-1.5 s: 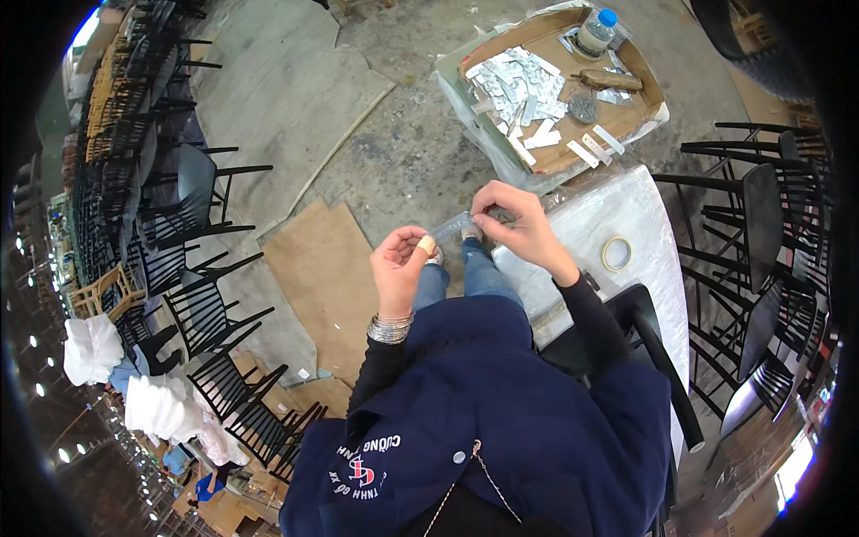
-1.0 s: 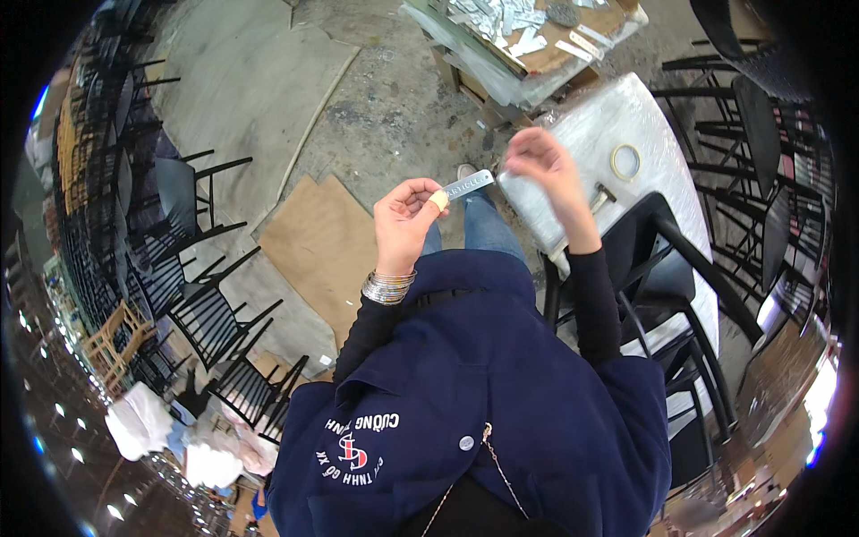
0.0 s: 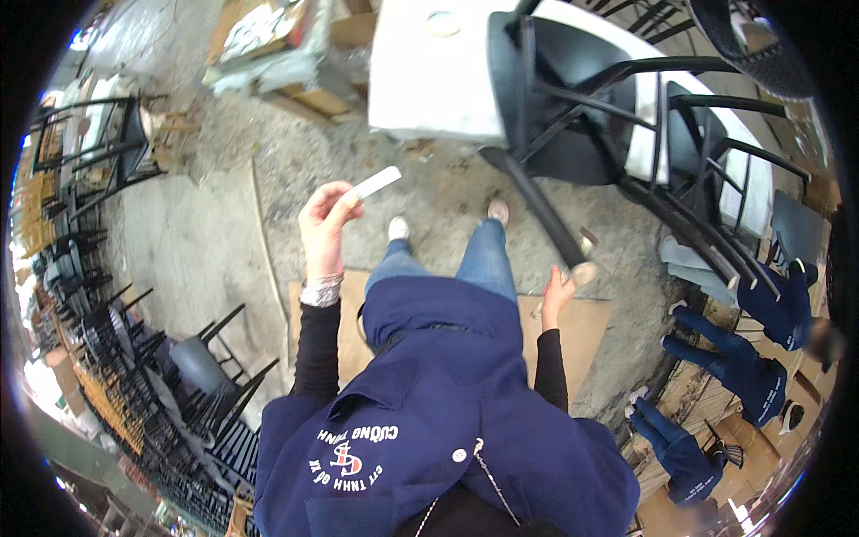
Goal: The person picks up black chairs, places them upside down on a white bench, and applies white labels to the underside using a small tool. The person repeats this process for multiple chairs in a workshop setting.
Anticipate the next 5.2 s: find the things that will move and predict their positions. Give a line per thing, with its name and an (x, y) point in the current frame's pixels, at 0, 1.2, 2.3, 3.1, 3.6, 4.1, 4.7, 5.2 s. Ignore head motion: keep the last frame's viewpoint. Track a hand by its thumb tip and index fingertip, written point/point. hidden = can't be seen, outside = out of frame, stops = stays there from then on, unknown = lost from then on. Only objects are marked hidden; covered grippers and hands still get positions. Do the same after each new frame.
small white label strip: (376, 183) (591, 157) (553, 65) stops
small hammer: (577, 258) (619, 124) (596, 73) (605, 78) (583, 64) (567, 56) (565, 60) (590, 59)
left hand: (353, 196)/(353, 189) (572, 149)/(582, 138) (540, 58)/(538, 56) (538, 55)/(541, 53) (541, 55)/(546, 46) (538, 50)/(540, 32) (541, 67)/(529, 36) (546, 75)/(550, 55)
right hand: (557, 265)/(556, 277) (607, 154)/(605, 156) (608, 91)/(612, 88) (603, 92)/(604, 86) (595, 85)/(598, 79) (585, 77)/(591, 73) (582, 81)/(590, 74) (599, 83)/(604, 77)

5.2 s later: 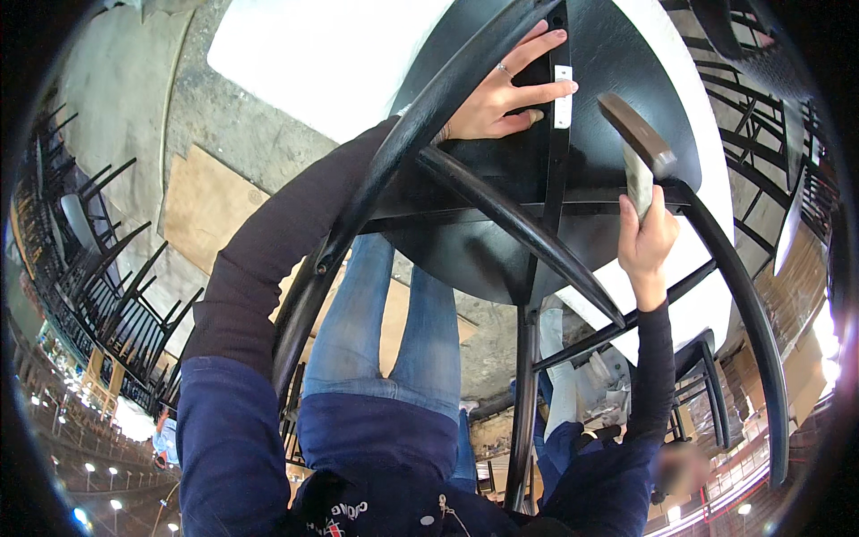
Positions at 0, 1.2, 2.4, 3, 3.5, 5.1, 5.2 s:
small hammer: (638, 168) (684, 194) (635, 198) outside outside stops
black spindle-back chair: (544, 168) (544, 168) (544, 168) (521, 216) (522, 168) hidden hidden
left hand: (538, 109)/(575, 87) (515, 117)/(562, 123) (489, 114)/(523, 120) (308, 281)/(316, 258) (322, 282)/(319, 286) (488, 407)/(494, 393) (348, 487)/(343, 478)
right hand: (615, 199)/(631, 196) (629, 186)/(639, 177) (612, 237)/(623, 235) (321, 48)/outside (601, 219)/(606, 191) (472, 311)/(471, 308) (442, 304)/(444, 302)

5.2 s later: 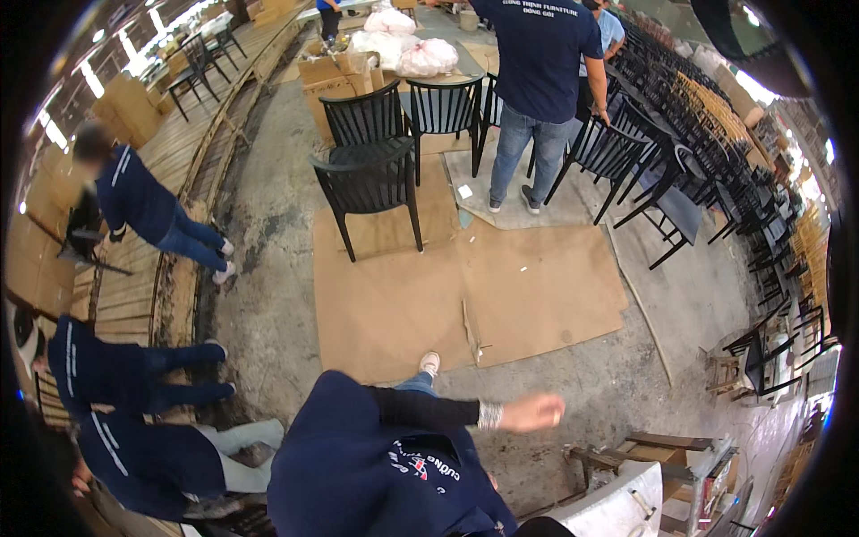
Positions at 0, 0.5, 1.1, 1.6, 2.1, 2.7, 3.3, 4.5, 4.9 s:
right hand: (490, 471)/(487, 470) (528, 407)/(525, 411) (618, 306)/(614, 310) (625, 284)/(620, 289) (643, 161)/(641, 165) (638, 200)/(636, 204) (634, 152)/(633, 152) (590, 117)/(590, 116) (555, 104)/(554, 109)

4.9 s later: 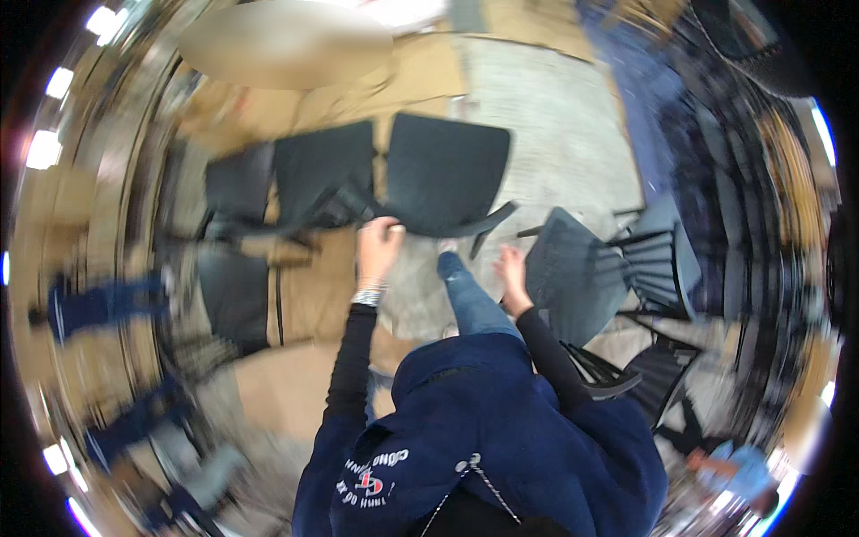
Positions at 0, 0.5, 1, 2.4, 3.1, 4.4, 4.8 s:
black spindle-back chair: (573, 285) (573, 285) (573, 285) (584, 300) (558, 336) (496, 420) (433, 490)
left hand: (400, 231)/(394, 224) (381, 210)/(375, 206) (409, 209)/(408, 201) (554, 372)/(564, 364) (572, 387)/(567, 373) (471, 424)/(484, 418) (443, 471)/(458, 468)
right hand: (502, 247)/(502, 248) (495, 212)/(506, 222) (461, 293)/(461, 298) outside outside outside (327, 513)/(335, 512)

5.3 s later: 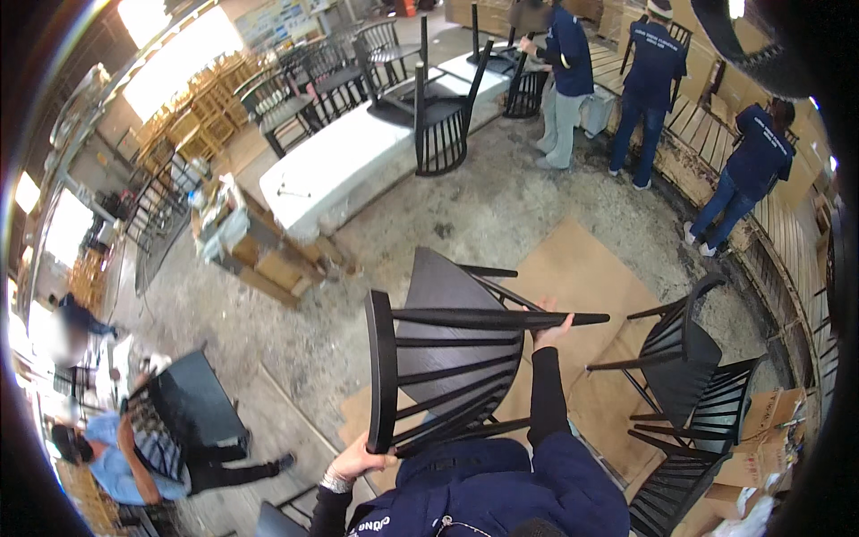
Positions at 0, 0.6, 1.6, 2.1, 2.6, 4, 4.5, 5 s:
black spindle-back chair: (454, 342) (450, 252) (454, 234) (439, 231) (412, 213) (359, 121) (327, 121) (328, 128)
left hand: (397, 463)/(395, 448) (330, 324)/(325, 321) (468, 280)/(459, 275) (460, 264)/(455, 265) (420, 243)/(410, 241) (331, 196)/(340, 194) (300, 160)/(310, 167) (303, 158)/(306, 164)
right hand: (570, 322)/(545, 311) (499, 225)/(494, 226) (577, 253)/(580, 245) (591, 146)/(597, 132) (532, 284)/(530, 285) (445, 45)/(451, 48) (370, 48)/(374, 48) (356, 57)/(360, 57)

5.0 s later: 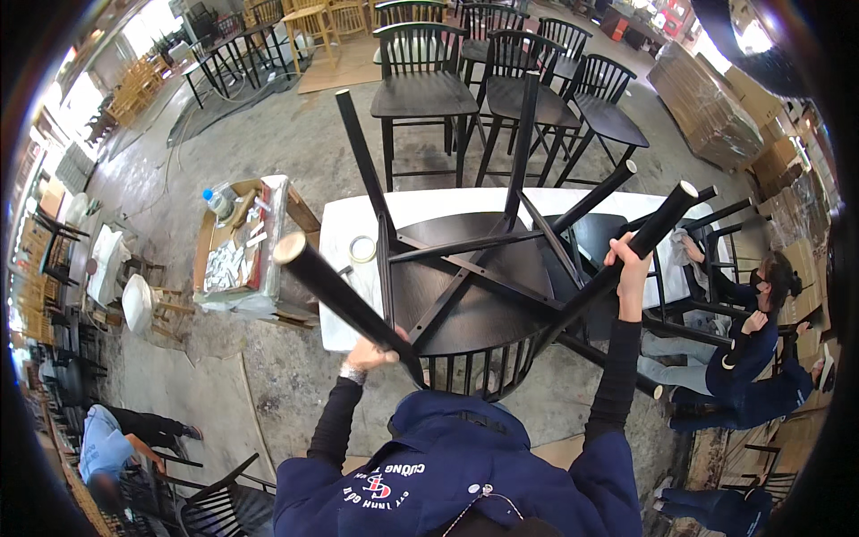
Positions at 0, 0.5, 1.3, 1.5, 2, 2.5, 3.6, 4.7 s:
black spindle-back chair: (467, 289) (473, 293) (464, 293) (460, 294) (454, 294) (451, 288) stops
roll of tape: (362, 248) (366, 258) (247, 218) (238, 208) stops
small white label strip: hidden hidden hidden hidden hidden hidden (259, 244) (291, 284)
left hand: (393, 355)/(395, 338) (366, 272)/(367, 270) (239, 212)/(233, 208) (297, 252)/(291, 247) (396, 350)/(408, 355) (398, 417)/(398, 395) (80, 424)/(70, 410) (275, 290)/(275, 283)
right hand: (614, 240)/(620, 253) (620, 280)/(625, 287) (612, 303)/(613, 313) (612, 306)/(613, 313) (594, 341)/(592, 348) (495, 434)/(493, 432) (266, 252)/(271, 246) (304, 278)/(303, 279)

